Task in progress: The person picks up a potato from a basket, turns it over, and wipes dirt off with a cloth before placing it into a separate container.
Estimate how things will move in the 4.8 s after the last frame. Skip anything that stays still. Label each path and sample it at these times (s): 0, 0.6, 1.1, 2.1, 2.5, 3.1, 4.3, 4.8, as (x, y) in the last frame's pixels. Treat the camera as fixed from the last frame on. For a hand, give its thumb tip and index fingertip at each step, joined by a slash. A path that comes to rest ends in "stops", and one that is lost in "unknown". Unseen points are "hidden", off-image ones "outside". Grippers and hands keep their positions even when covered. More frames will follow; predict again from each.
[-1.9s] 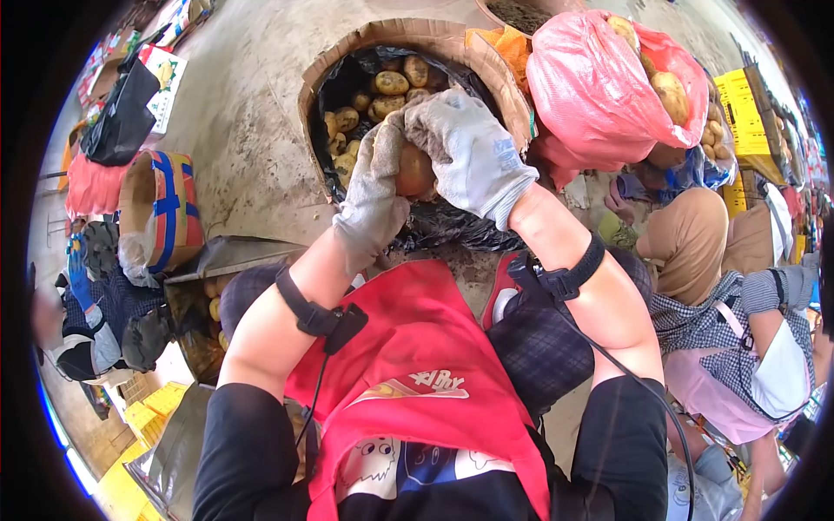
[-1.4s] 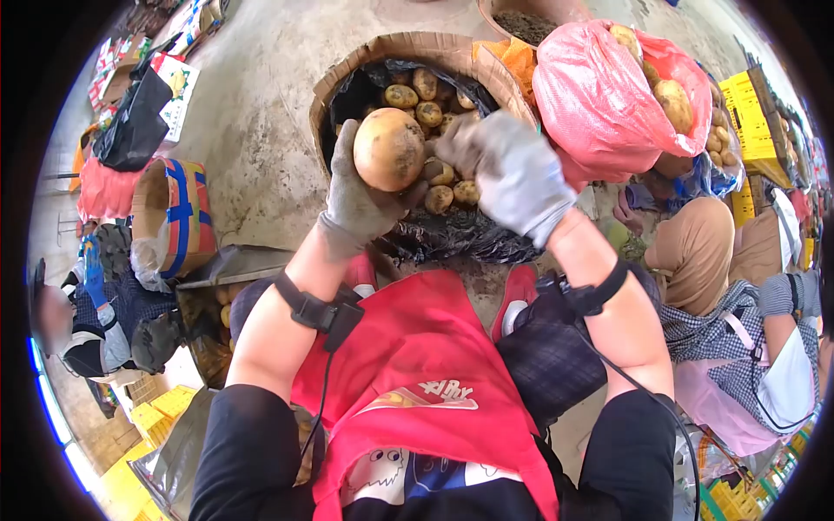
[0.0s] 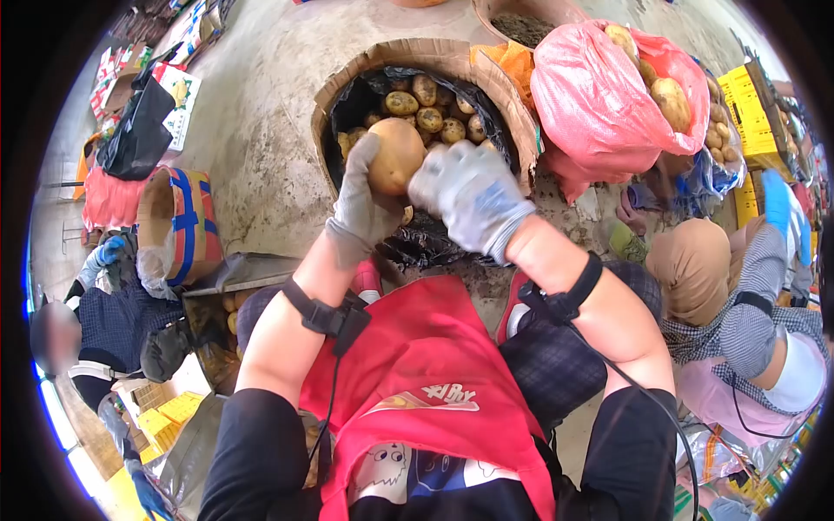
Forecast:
dirty gray-brown cloth: (425, 195) (426, 201) (456, 142) (508, 215) (465, 176) (469, 173) (472, 182) (462, 229)
large round potato: (392, 156) (389, 154) (414, 173) (268, 351) hidden hidden hidden hidden
oval yellow potato: hidden hidden hidden hidden hidden hidden (509, 145) (425, 147)
left hand: (365, 135)/(408, 133) (359, 137)/(400, 127) (437, 206)/(412, 135) (261, 335)/(272, 337) (240, 314)/(249, 314) (208, 229)/(221, 216) (216, 94)/(250, 57) (403, 142)/(458, 146)
right hand: (438, 194)/(428, 191) (443, 207)/(426, 202) (475, 164)/(458, 145) (493, 204)/(504, 206) (451, 176)/(471, 168) (474, 152)/(490, 142) (464, 162)/(455, 128) (444, 167)/(421, 147)

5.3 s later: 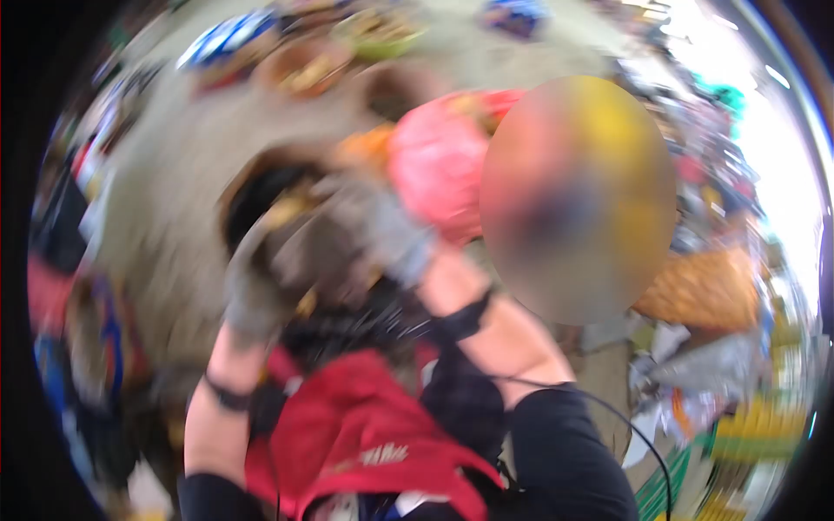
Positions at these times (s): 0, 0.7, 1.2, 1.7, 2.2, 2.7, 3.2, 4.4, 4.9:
dirty gray-brown cloth: (321, 251) (287, 206) (323, 222) (323, 241) (332, 224) (340, 267) (311, 267) (295, 250) (341, 219)
oval yellow potato: (287, 212) (279, 246) (286, 243) (275, 245) (297, 254) (286, 262) (255, 248) (282, 258) (292, 263)
left hand: (266, 219)/(315, 207) (269, 220)/(299, 204) (262, 233)/(301, 225) (241, 229)/(298, 226) (269, 240)/(318, 241) (276, 265)/(293, 230) (217, 228)/(272, 226) (259, 230)/(293, 226) (270, 236)/(308, 234)
right hand: (340, 214)/(322, 199) (287, 229)/(290, 194) (329, 174)/(316, 178) (314, 191)/(310, 171) (320, 190)/(310, 179) (318, 214)/(311, 197) (308, 268)/(302, 257) (287, 259)/(283, 247) (329, 212)/(328, 202)

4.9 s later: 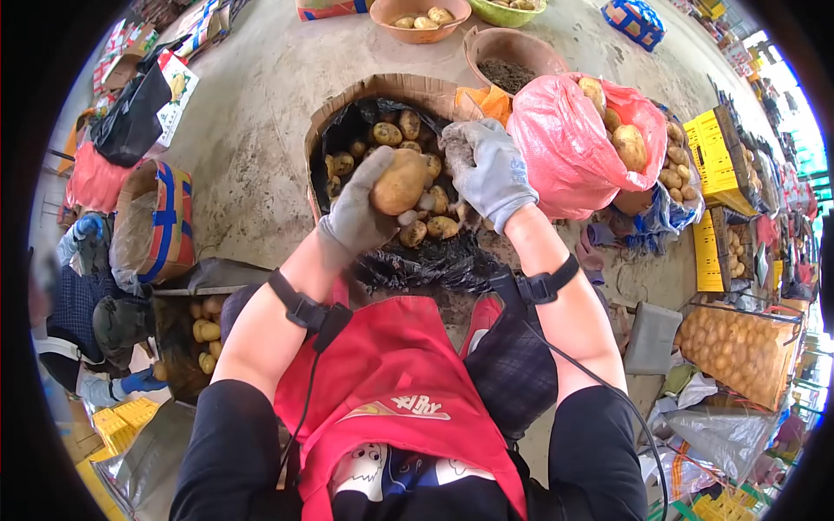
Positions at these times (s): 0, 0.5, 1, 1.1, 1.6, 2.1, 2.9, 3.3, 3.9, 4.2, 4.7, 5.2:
dirty gray-brown cloth: (460, 154) (425, 223) (442, 242) (446, 241) (457, 246) (466, 219) (495, 187) (419, 128) (430, 148) (456, 184) (456, 171) (418, 208)
oval yellow potato: (399, 181) (374, 156) (212, 302) hidden hidden hidden hidden hidden hidden hidden hidden hidden
oval yellow potato: hidden hidden hidden hidden hidden hidden (380, 179) (394, 170) (399, 184) (404, 191) (378, 166) (380, 171)
left hand: (384, 147)/(424, 157) (347, 124)/(390, 136) (195, 286)/(205, 281) (210, 312)/(218, 303) (164, 264)/(181, 259) (347, 116)/(357, 126) (387, 188)/(378, 174) (384, 130)/(428, 127) (380, 156)/(410, 153) (379, 154)/(422, 164) (358, 135)/(400, 153) (364, 144)/(395, 157)
right hand: (450, 144)/(450, 134) (429, 227)/(423, 214) (443, 243)/(445, 236) (448, 248)/(450, 237) (463, 250)/(452, 239) (466, 201)/(471, 197) (501, 176)/(500, 158) (441, 162)/(432, 139) (438, 152)/(437, 127) (451, 146)/(450, 138) (450, 168)/(453, 156) (425, 210)/(425, 197)

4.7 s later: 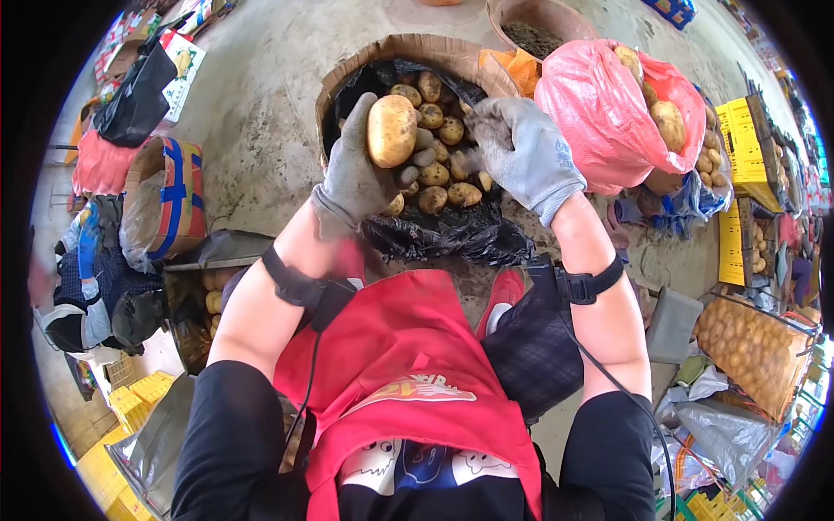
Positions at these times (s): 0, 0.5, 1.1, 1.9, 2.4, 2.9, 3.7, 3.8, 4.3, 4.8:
dirty gray-brown cloth: (482, 137) (439, 177) (438, 185) (489, 214) (486, 214) (484, 213) (535, 139) (535, 137) (475, 119) (489, 140)
oval yellow potato: (392, 130) (396, 135) (402, 135) (197, 157) hidden hidden hidden hidden hidden hidden
oval yellow potato: hidden hidden hidden hidden hidden hidden (405, 163) (406, 165) (438, 160) (420, 165)
left hand: (369, 96)/(417, 115) (377, 106)/(412, 120) (377, 102)/(426, 122) (168, 141)/(206, 129) unknown
right hand: (475, 133)/(479, 120) (446, 179)/(447, 165) (455, 174)/(458, 160) (458, 171)/(455, 158) (472, 190)/(471, 168) (460, 182)/(467, 160) (534, 143)/(535, 125) (532, 141)/(532, 121) (478, 152)/(469, 124) (483, 146)/(481, 121)

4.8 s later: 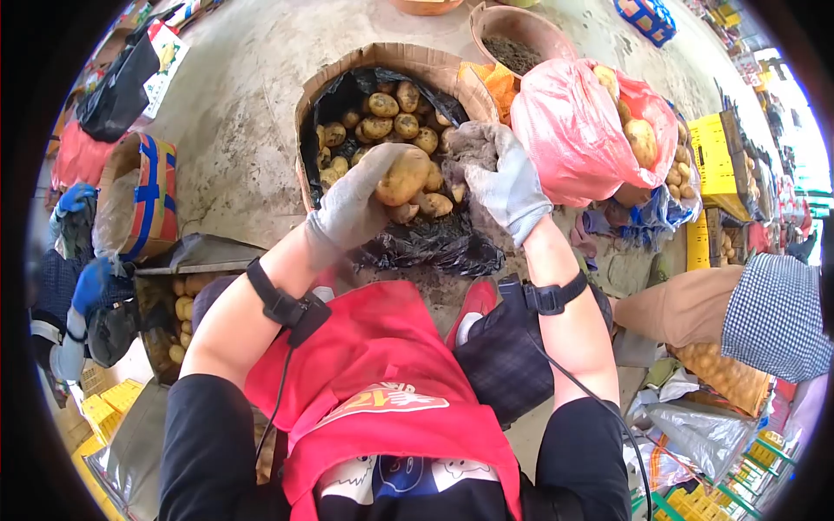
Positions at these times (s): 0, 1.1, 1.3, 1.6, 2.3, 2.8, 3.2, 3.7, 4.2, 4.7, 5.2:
dirty gray-brown cloth: (469, 154) (426, 199) (463, 184) (418, 159) (415, 144) (443, 137) (432, 193) (458, 190) (451, 193) (505, 178) (516, 146)
oval yellow potato: (403, 176) (378, 141) (388, 154) (397, 178) (397, 179) (393, 158) (403, 148) hidden hidden hidden hidden
large oval potato: hidden hidden hidden hidden hidden hidden hidden hidden hidden (376, 144) (388, 122)
left hand: (396, 160)/(418, 151) (361, 117)/(396, 130) (369, 120)/(407, 140) (392, 128)/(428, 151) (382, 130)/(428, 138) (377, 126)/(408, 131) (418, 174)/(408, 121) unknown
right hand: (462, 160)/(462, 136) (449, 173)/(450, 159) (457, 139)/(456, 129) (417, 174)/(410, 153) (415, 154)/(416, 130) (449, 133)/(451, 113) (446, 139)/(446, 120) (475, 134)/(468, 124) (467, 133)/(447, 109) (531, 125)/(520, 119) (512, 127)/(511, 126)

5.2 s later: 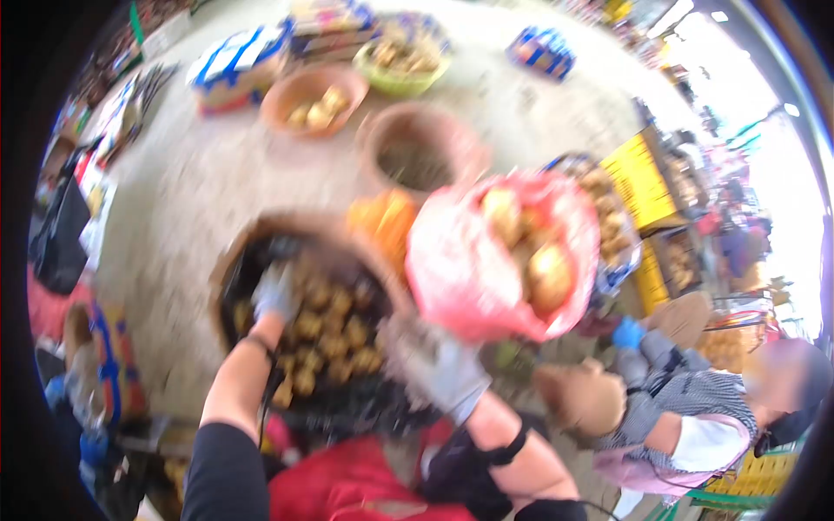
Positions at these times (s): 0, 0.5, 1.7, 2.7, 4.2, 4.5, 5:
dirty gray-brown cloth: (407, 354) (386, 344) (316, 438) (341, 406) (340, 388) (302, 441) (307, 439)
large oval potato: (287, 333) (297, 292) (289, 424) (298, 420) (287, 428) (289, 404) (289, 410)
left hand: (297, 293)/(286, 263) (304, 303)/(290, 279) (264, 410)/(306, 397) (266, 403)/(300, 396) (249, 402)/(306, 404) (259, 385)/(297, 379) (263, 386)/(293, 379)
right hand: (396, 341)/(399, 325) (377, 337)/(381, 313) (323, 424)/(306, 380) (327, 404)/(328, 368) (326, 380)/(338, 366) (301, 443)/(311, 431) (302, 434)/(309, 417)

